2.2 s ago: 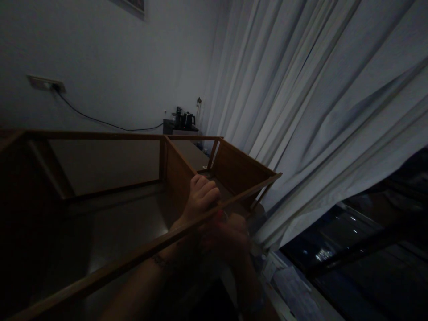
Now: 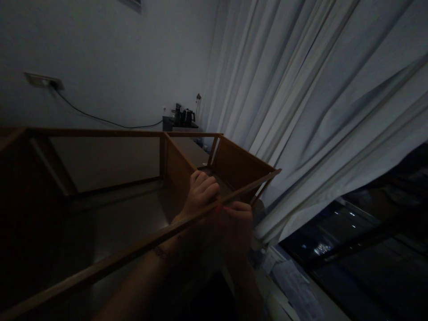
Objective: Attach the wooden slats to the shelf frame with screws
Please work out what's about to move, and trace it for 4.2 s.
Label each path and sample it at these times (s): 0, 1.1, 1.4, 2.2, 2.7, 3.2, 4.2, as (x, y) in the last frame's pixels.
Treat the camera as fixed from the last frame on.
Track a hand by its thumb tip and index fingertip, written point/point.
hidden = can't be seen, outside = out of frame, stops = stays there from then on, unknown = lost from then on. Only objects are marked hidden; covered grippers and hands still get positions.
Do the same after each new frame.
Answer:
right hand: (218, 220)/(224, 212) (229, 205)/(228, 198) (226, 208)/(229, 197) (226, 209)/(218, 213) (214, 218)/(220, 220) (219, 227)/(216, 224) (217, 213)/(215, 213)

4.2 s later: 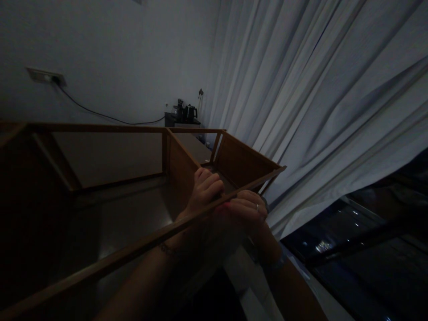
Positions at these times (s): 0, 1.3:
right hand: (222, 211)/(220, 211) (234, 205)/(235, 207)

